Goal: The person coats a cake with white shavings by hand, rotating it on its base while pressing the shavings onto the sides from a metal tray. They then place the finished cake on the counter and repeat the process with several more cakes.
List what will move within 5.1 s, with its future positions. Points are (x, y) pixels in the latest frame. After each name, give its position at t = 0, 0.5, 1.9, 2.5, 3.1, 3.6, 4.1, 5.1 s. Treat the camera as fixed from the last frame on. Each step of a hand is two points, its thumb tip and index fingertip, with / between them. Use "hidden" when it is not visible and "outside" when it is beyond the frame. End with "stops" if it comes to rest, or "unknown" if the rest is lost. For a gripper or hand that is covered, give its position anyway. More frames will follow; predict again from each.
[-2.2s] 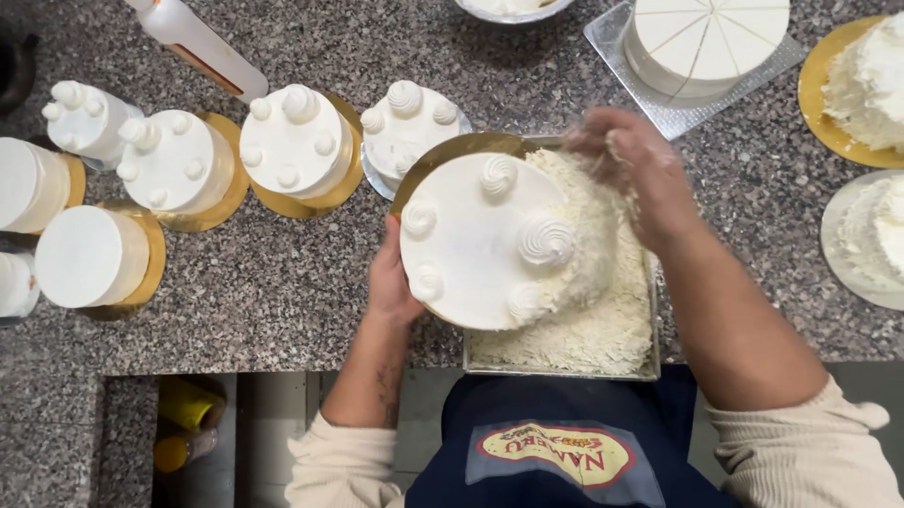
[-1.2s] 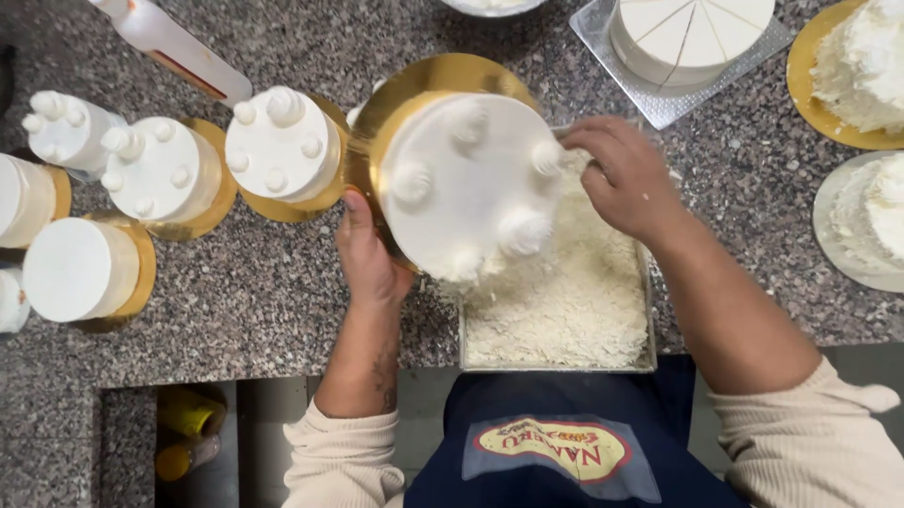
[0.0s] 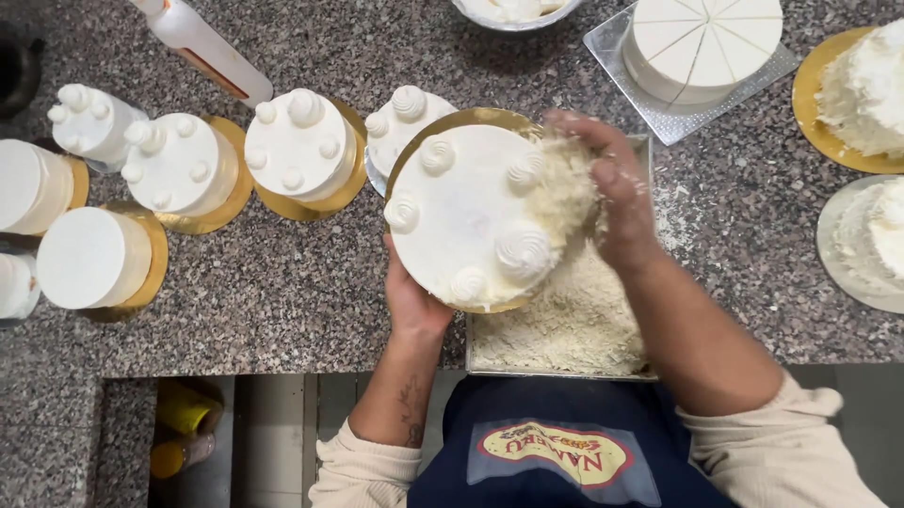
white frosted cake on gold board: (477, 212) (473, 204) (506, 253) (494, 189) (470, 174) (441, 188) (481, 211) (467, 218)
left hand: (386, 233)/(423, 201) (351, 188)/(394, 168) (409, 219)/(456, 209) (405, 226)/(441, 194) (368, 197)/(408, 178) (363, 221)/(389, 192) (401, 231)/(435, 202) (367, 197)/(410, 184)
right hand: (595, 168)/(563, 123) (611, 155)/(576, 136) (575, 163)/(566, 164) (605, 169)/(579, 165) (562, 201)/(553, 161) (552, 301)/(543, 256) (637, 151)/(568, 126) (555, 308)/(556, 249)

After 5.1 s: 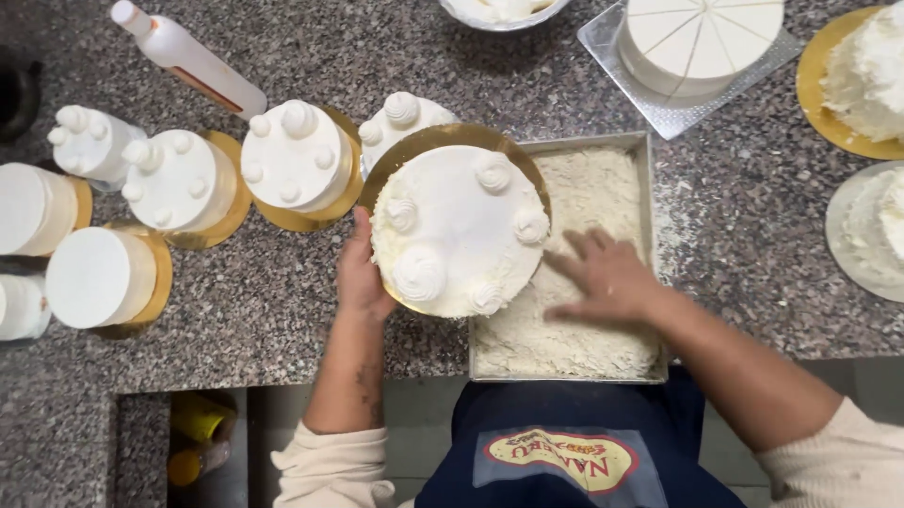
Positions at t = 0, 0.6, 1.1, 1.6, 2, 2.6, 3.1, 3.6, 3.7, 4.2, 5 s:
white frosted cake on gold board: (458, 226) (466, 253) (481, 271) (502, 185) (487, 174) (445, 190) (459, 191) (495, 198) (491, 202) (474, 197) (432, 212)
left hand: (357, 210)/(400, 195) (365, 234)/(408, 216) (389, 239)/(437, 230) (402, 212)/(441, 186) (379, 211)/(413, 181) (368, 233)/(389, 207) (390, 233)/(413, 206) (396, 215)/(437, 189) (385, 211)/(430, 185) (369, 187)/(406, 170) (360, 244)/(386, 217)
right hand: (551, 310)/(549, 251) (629, 200)/(592, 173) (582, 166)/(563, 149) (597, 166)/(564, 157) (615, 181)/(594, 152) (531, 323)/(519, 264) (637, 184)/(616, 140) (608, 157)/(574, 116) (625, 161)/(605, 112) (610, 169)/(576, 138) (571, 221)/(558, 184)

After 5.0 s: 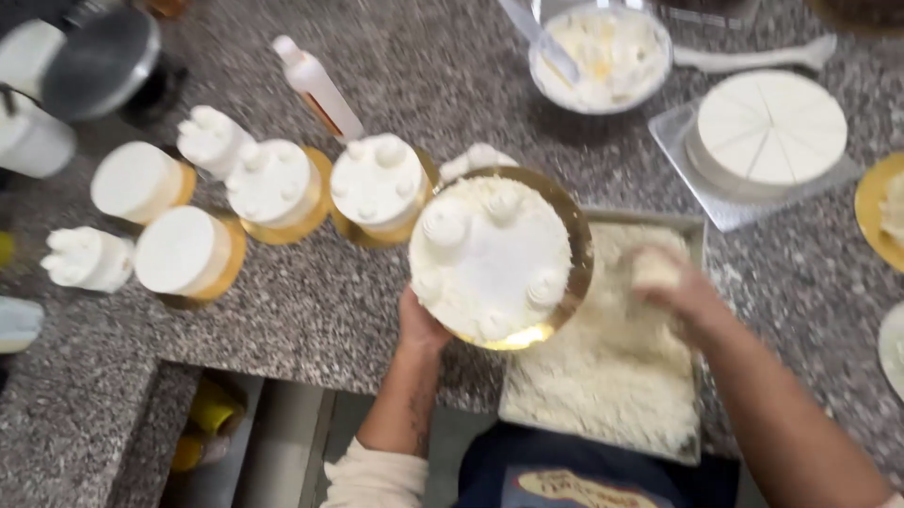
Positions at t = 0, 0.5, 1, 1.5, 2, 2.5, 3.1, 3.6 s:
white frosted cake on gold board: (494, 257) (548, 277) (544, 268) (538, 247) (562, 267) (557, 249) (583, 205) (559, 221)
left hand: (424, 272)/(452, 253) (462, 261)/(497, 248) (452, 232)/(479, 224) (452, 236)/(483, 233) (486, 238)/(517, 245) (475, 243)/(507, 238) (476, 198)/(509, 178) (456, 231)/(491, 208)
right hand: (631, 289)/(622, 253) (671, 243)/(622, 197) (649, 233)/(617, 203) (617, 379)/(597, 341) (653, 269)/(629, 243) (627, 234)/(600, 214) (714, 257)/(696, 229) (708, 290)/(715, 272)

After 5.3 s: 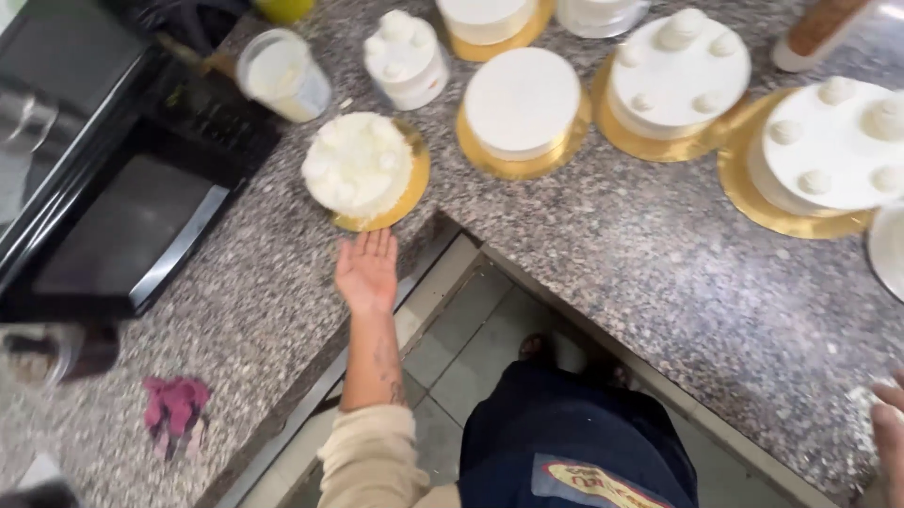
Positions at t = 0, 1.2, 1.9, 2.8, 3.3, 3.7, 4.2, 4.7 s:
white frosted cake on gold board: (826, 152) (801, 165) (727, 214) (733, 282) (740, 279) outside outside outside
left hand: (340, 243)/(367, 229) (694, 203)/(684, 177) (633, 272)/(629, 270) (614, 278)/(623, 258) (613, 274)/(621, 248) (779, 312)/(793, 286) outside outside
right hand: (838, 395)/(844, 376) (759, 296)/(766, 285) (860, 423)/(840, 402) outside outside outside outside outside

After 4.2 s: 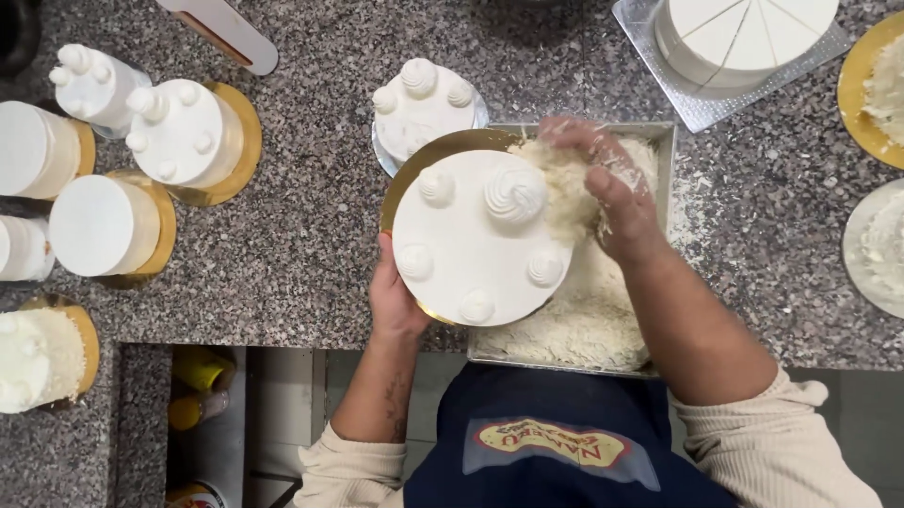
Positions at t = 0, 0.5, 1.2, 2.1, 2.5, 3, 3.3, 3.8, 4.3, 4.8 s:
white frosted cake on gold board: (480, 233) (506, 219) (521, 164) (477, 186) (480, 204) (468, 188) (461, 201) (467, 220) (490, 249) (520, 195)
left hand: (382, 235)/(423, 208) (418, 164)/(462, 162) (408, 180)/(445, 155) (400, 214)/(428, 191) (380, 202)/(426, 179) (367, 162)/(402, 159) (371, 197)/(409, 181) (376, 208)/(418, 194) (402, 215)/(448, 207) (405, 159)/(457, 147)
right hand: (592, 176)/(553, 150) (584, 161)/(562, 155) (624, 182)/(621, 145) (637, 167)/(613, 135) (608, 164)/(575, 132) (581, 179)/(574, 147) (525, 313)/(524, 257) (660, 208)/(631, 168) (609, 192)/(554, 167) (613, 159)/(581, 150)

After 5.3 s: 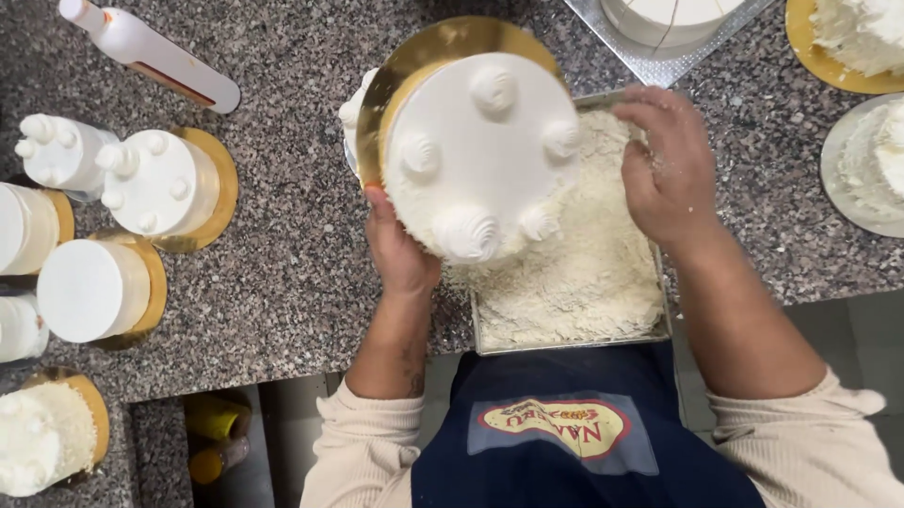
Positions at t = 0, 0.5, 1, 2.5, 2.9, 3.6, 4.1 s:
white frosted cake on gold board: (473, 151) (479, 152) (444, 185) (450, 178) (445, 185) (471, 229) (506, 229)
left hand: (367, 194)/(409, 159) (375, 183)/(414, 159) (377, 229)/(400, 201) (336, 177)/(382, 163) (373, 215)/(398, 187) (382, 229)/(412, 205) (415, 191)/(456, 183)
right hand: (636, 146)/(624, 111) (555, 257)/(562, 201) (562, 239)/(558, 208) (563, 157)/(547, 129) (531, 306)/(511, 251) (580, 150)/(531, 125) (582, 132)/(574, 134)

